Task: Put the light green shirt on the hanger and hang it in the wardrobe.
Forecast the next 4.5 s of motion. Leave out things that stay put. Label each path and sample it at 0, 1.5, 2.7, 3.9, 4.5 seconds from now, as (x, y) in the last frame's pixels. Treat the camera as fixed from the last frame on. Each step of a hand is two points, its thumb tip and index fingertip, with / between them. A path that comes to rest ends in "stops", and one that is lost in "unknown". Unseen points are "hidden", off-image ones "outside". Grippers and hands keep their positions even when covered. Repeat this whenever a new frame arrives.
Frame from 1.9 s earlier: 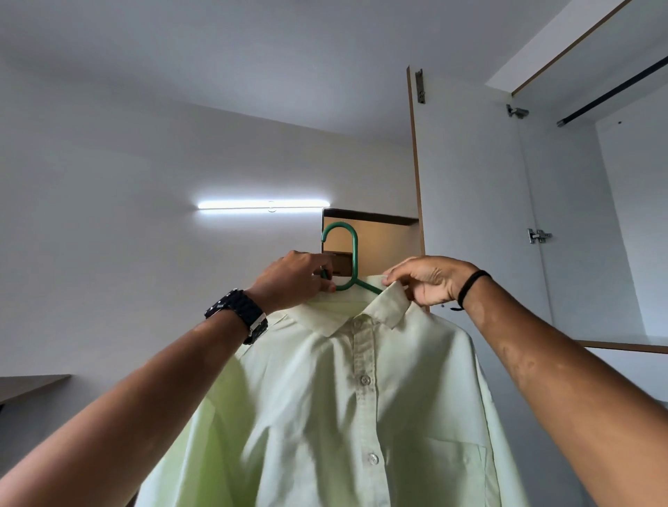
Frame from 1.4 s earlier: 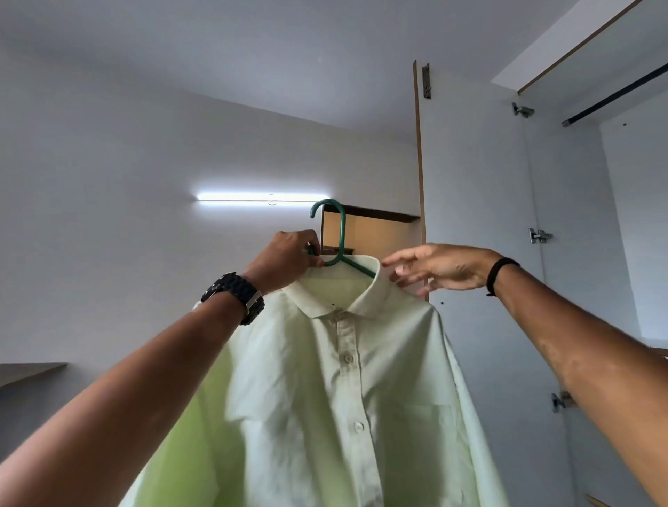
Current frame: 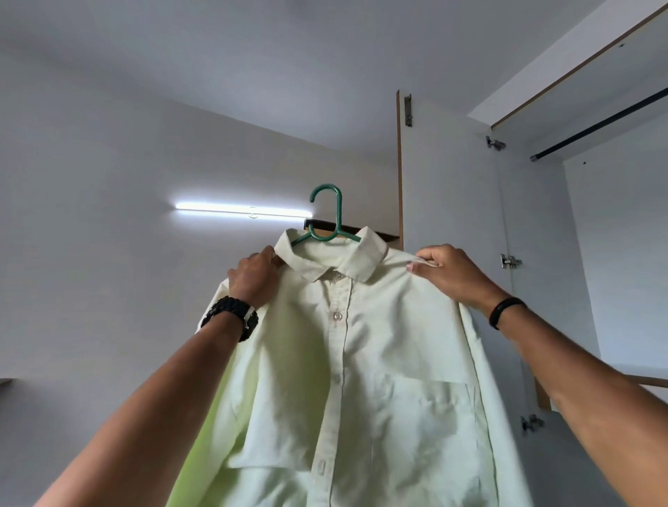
light green shirt: (350, 382) (643, 341) outside outside outside
green plastic hanger: (337, 231) (600, 261) outside outside outside
left hand: (276, 258)/(273, 263) (624, 316)/(598, 286) outside outside outside
right hand: (404, 265)/(422, 278) outside outside outside outside

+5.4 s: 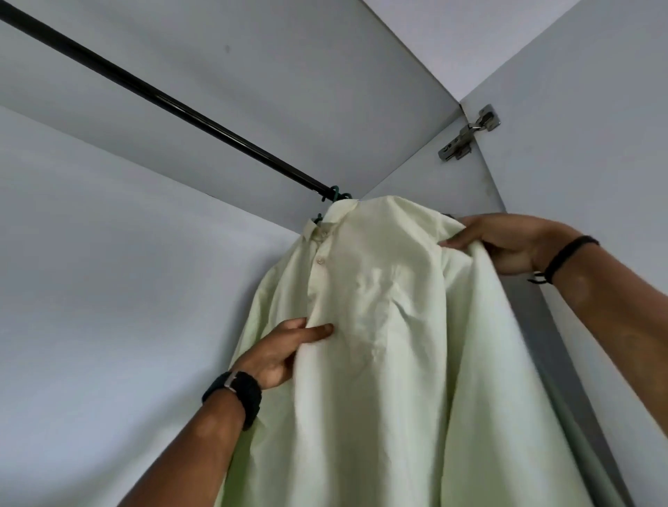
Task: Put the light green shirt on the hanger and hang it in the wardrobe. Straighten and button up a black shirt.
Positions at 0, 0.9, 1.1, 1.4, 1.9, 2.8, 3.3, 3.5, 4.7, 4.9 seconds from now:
light green shirt: (376, 361) (350, 461) (348, 462) (379, 468) outside hidden hidden hidden hidden hidden
left hand: (334, 332)/(337, 331) (303, 495)/(265, 441) outside outside unknown
right hand: (440, 258)/(418, 249) outside/(361, 419) outside/(388, 479) outside unknown

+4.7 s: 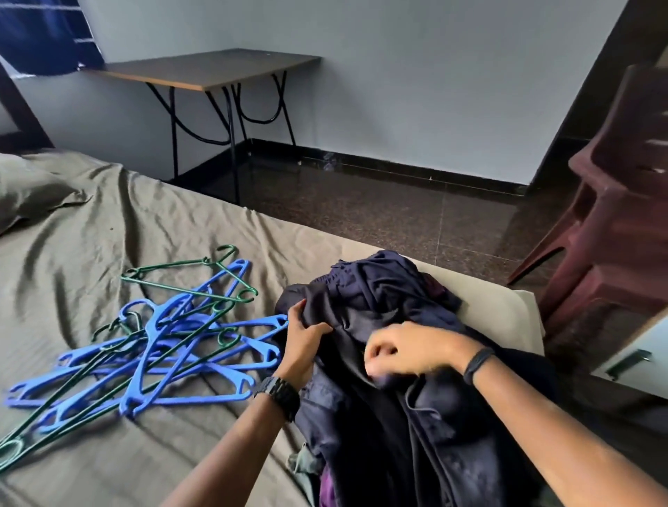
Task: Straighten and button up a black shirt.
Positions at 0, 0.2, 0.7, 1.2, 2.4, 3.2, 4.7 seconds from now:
black button-up shirt: (402, 408) (394, 404) (393, 410) (407, 378) (412, 364) (396, 332) (474, 214)
left hand: (330, 329)/(312, 303) (309, 337)/(297, 318) (303, 364)/(294, 355) (333, 295)/(344, 268) (382, 258)/(387, 259) (362, 244)/(380, 220) (540, 13)/(519, 41)
right hand: (366, 362)/(365, 358) (356, 337)/(362, 324) (369, 342)/(361, 331) (473, 277)/(462, 269) (460, 258)/(440, 250) (440, 230)/(420, 222) (533, 112)/(506, 133)

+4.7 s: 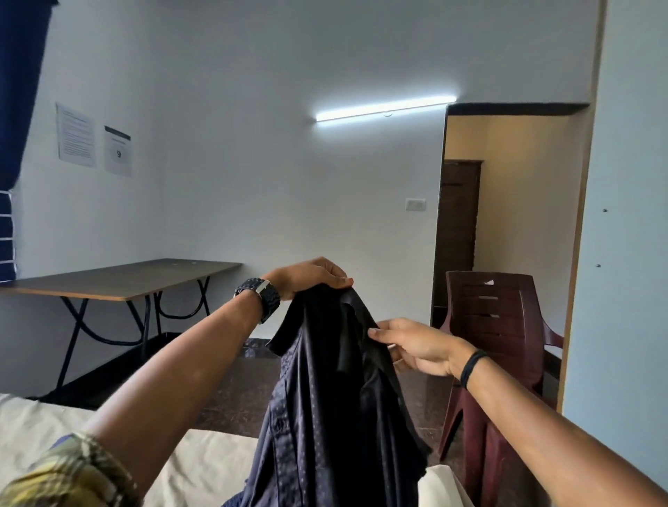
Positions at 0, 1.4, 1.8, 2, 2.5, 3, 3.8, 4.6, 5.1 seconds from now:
black button-up shirt: (339, 408) (428, 323) (435, 298) (435, 236) (424, 216) (393, 208) (454, 203) (402, 188) (382, 196)
left hand: (352, 284)/(345, 297) (412, 148)/(428, 167) (419, 114)/(418, 126) (424, 45)/(431, 39) (427, 64)/(439, 48) (436, 47)/(438, 44) (386, 84)/(405, 80) (308, 36)/(314, 39) (306, 14)/(320, 30)
right hand: (365, 331)/(355, 343) (430, 154)/(426, 155) (425, 157)/(420, 158) (457, 97)/(443, 90) (471, 47)/(458, 45) (411, 114)/(407, 94) (505, 40)/(496, 27) (519, 55)/(505, 69) (508, 37)/(465, 62)

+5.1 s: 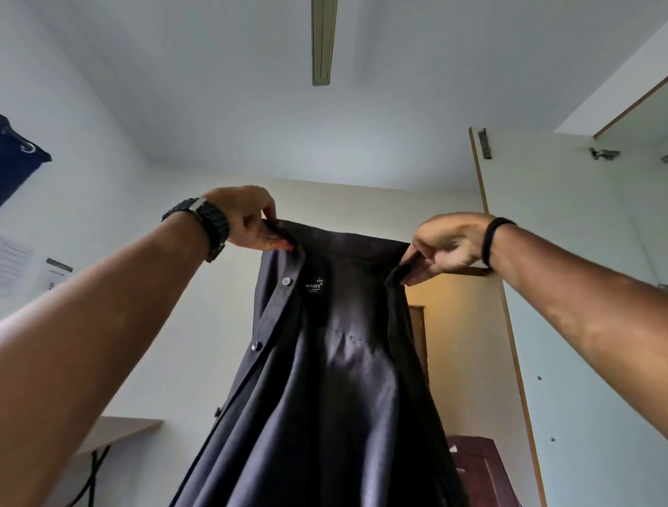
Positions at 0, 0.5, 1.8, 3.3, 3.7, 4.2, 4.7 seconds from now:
black button-up shirt: (334, 387) (316, 350) outside outside outside outside outside
left hand: (272, 226)/(282, 237) (297, 150)/(269, 150) outside outside outside outside outside
right hand: (431, 262)/(401, 271) (402, 187)/(399, 205) outside outside outside outside outside

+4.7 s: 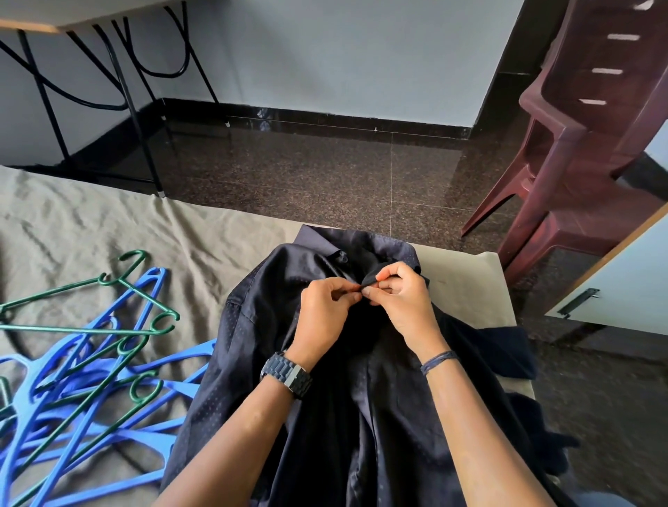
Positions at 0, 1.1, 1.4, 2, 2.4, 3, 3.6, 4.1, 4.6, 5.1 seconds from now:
black button-up shirt: (355, 382) (354, 411) (356, 410) (355, 414) (356, 412) (359, 414) (352, 423) (350, 433) (351, 441) (355, 448)
left hand: (358, 292)/(361, 287) (338, 334)/(339, 331) (354, 326)/(357, 322) (355, 325)/(359, 323) (360, 327)/(356, 320) (353, 322)/(346, 312) (335, 364)/(336, 353) (342, 375)/(348, 360) (342, 380)/(346, 381) (350, 372)/(353, 374)
right hand: (364, 290)/(376, 282) (364, 337)/(365, 342) (377, 323)/(366, 317) (371, 325)/(367, 314) (368, 329)/(362, 325) (365, 323)/(362, 325) (332, 381)/(352, 353) (344, 381)/(367, 382) (380, 367)/(387, 391) (374, 377)/(363, 360)

